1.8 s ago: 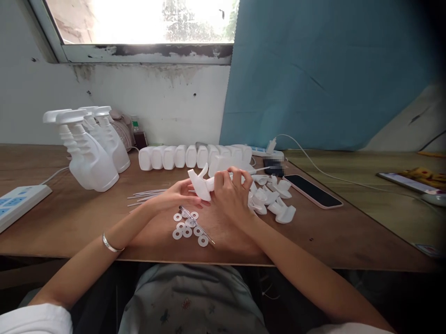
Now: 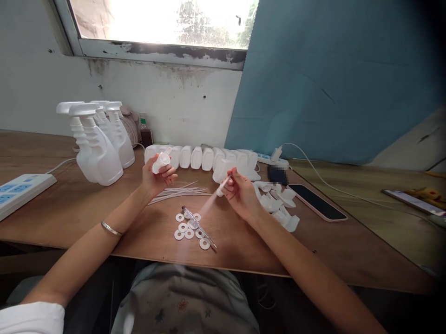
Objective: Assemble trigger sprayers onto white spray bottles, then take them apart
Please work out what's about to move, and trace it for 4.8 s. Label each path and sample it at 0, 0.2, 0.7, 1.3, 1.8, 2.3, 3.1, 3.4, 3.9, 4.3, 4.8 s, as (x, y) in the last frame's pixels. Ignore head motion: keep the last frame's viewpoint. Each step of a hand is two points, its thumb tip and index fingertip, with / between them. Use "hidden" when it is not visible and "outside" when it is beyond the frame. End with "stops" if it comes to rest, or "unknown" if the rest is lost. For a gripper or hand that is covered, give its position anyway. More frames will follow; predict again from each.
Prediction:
white trigger sprayer head: (162, 162) (154, 154) (168, 164) (181, 182) (187, 186) (187, 189) (188, 187) (188, 191) (188, 196) (184, 180) (184, 179)
thin white dip tube: (207, 207) (184, 186) hidden hidden hidden hidden hidden hidden hidden hidden hidden
small clear-handled screwdriver: (197, 226) (197, 226) (197, 225) (209, 193) (202, 207) (213, 190) (211, 195) (213, 191) (208, 199) (208, 200) (221, 193)
white ring washer: hidden hidden hidden (180, 184) (187, 188) (185, 193) (187, 191) (185, 194) (186, 206) (196, 208) (209, 212)
left hand: (160, 153)/(169, 159) (150, 146)/(161, 152) (171, 158)/(172, 158) (185, 176)/(188, 180) (191, 181)/(190, 186) (194, 189)/(189, 192) (193, 183)/(188, 188) (193, 186)/(189, 191) (196, 198)/(192, 197) (189, 186)/(185, 183) (185, 173)/(182, 180)
right hand: (231, 169)/(226, 176) (214, 182)/(213, 180) (187, 221)/(195, 216) (205, 195)/(207, 191) (201, 207)/(199, 208) (209, 189)/(210, 190) (207, 195)/(211, 196) (210, 189)/(213, 192) (202, 198)/(207, 200) (206, 202)/(208, 202) (219, 188)/(221, 193)

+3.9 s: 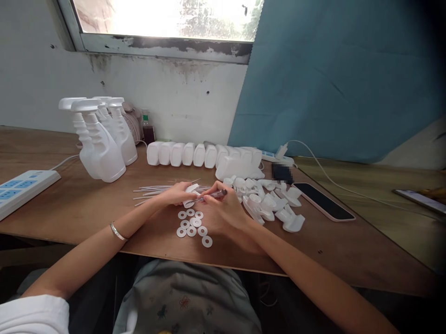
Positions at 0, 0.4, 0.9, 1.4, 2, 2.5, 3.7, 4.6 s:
white trigger sprayer head: (191, 194) (187, 178) (186, 177) (187, 176) (229, 187) hidden hidden hidden
small clear-handled screwdriver: (211, 197) (212, 198) (224, 190) (214, 198) (196, 240) hidden (191, 211) (196, 217)
white ring washer: (189, 203) (199, 206) (212, 210) hidden hidden hidden hidden hidden
white plastic bottle: (108, 159) (108, 159) (108, 159) (108, 159) (108, 159) (108, 159) (111, 155) (188, 174)
white trigger sprayer head: (86, 107) (86, 107) (86, 107) (86, 107) (86, 107) (86, 107) (110, 102) (246, 182)
left hand: (198, 196)/(194, 194) (192, 183)/(188, 180) (187, 171)/(184, 177) (187, 170)/(182, 170) (234, 188)/(225, 193) (245, 194)/(238, 187) (119, 150)/(96, 142) (177, 191)/(179, 173)
right hand: (205, 196)/(210, 198) (209, 200)/(211, 200) (223, 186)/(224, 191) (207, 198)/(210, 202) (190, 243)/(189, 240) unknown

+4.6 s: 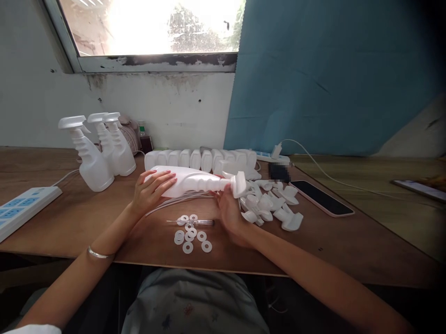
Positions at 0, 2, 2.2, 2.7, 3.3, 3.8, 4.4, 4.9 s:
white plastic bottle: (183, 181) (162, 168) (149, 156) (169, 171) (175, 180) (174, 176) (185, 172) (183, 172)
white trigger sprayer head: (237, 185) hidden (222, 304) (212, 310) (209, 308) (208, 305) stops
thin white dip tube: hidden hidden (196, 178) (183, 190) (182, 190) stops
left hand: (173, 198)/(174, 181) (131, 161)/(139, 166) (124, 159)/(129, 162) (157, 173)/(148, 169) (161, 178)/(156, 171) (162, 173)/(154, 170) (171, 170)/(166, 164) (174, 181)/(171, 181)

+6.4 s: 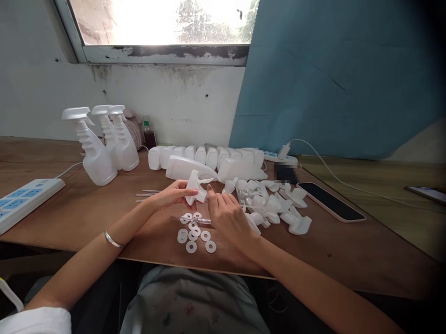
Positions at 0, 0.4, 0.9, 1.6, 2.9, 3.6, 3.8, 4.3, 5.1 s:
small clear-handled screwdriver: (197, 221) (197, 221) (197, 221) (197, 221) (210, 193) (206, 206) (211, 200) (214, 193) (207, 201)
white trigger sprayer head: (194, 187) (188, 191) (160, 184) (152, 208) hidden (190, 190) (190, 192) (188, 192) hidden
thin white dip tube: (210, 198) (204, 200) (253, 215) (195, 205) hidden hidden hidden hidden hidden
white ring washer: hidden hidden hidden hidden hidden (191, 192) (188, 195) (185, 195) (187, 211)
left hand: (199, 192)/(202, 196) (199, 204)/(197, 199) (159, 185)/(170, 190) (130, 214)/(158, 214) unknown
right hand: (215, 199)/(210, 193) (206, 206)/(206, 208) (201, 235)/(201, 232) (201, 210)/(198, 212) (211, 197)/(212, 194) (207, 209)/(206, 213) (211, 203)/(212, 203) (212, 193)/(218, 192) (207, 192)/(212, 195)

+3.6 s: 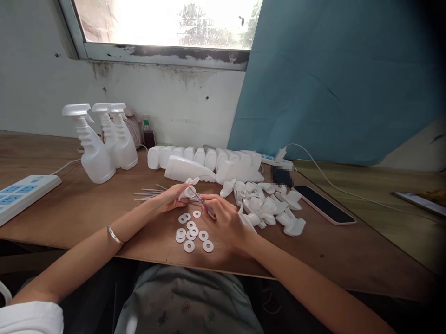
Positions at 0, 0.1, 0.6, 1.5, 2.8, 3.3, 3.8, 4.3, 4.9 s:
small clear-handled screwdriver: (206, 206) (211, 200) (214, 194) (206, 201) (207, 217) (220, 217) (218, 214) (213, 223) (212, 213)
white trigger sprayer head: (190, 190) (189, 192) (187, 191) hidden (277, 185) hidden hidden hidden hidden
white ring washer: (190, 192) (188, 195) (185, 194) (186, 211) hidden hidden hidden hidden hidden
right hand: (206, 208)/(205, 212) (210, 202)/(211, 203) (212, 193)/(217, 193) (207, 192)/(211, 196) (204, 192)/(206, 194) (206, 190)/(207, 196) (206, 191)/(204, 193) (195, 200)/(191, 201) (199, 210)/(198, 208)

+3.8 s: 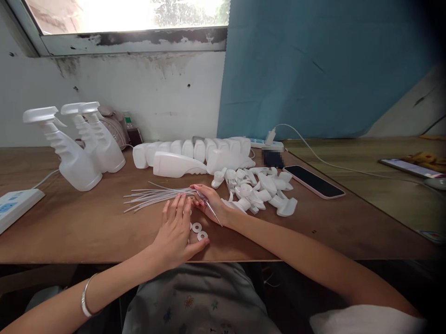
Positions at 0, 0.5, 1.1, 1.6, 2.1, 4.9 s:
small clear-handled screwdriver: (208, 206) (202, 217) (203, 206) (197, 206) (209, 217) (209, 217)
white plastic bottle: (109, 152) (109, 152) (109, 150) (105, 136) (177, 169) hidden
white trigger sprayer head with tube: (90, 109) (90, 109) (89, 109) (91, 91) (252, 174) (249, 170)
left hand: (204, 238)/(194, 201) (116, 177)/(81, 164) (116, 155)/(94, 143) (117, 149)/(97, 137) (167, 183)/(172, 176) unknown
right hand: (194, 185)/(193, 187) (183, 196)/(180, 197) (190, 205)/(189, 202) (191, 205)/(195, 195) unknown

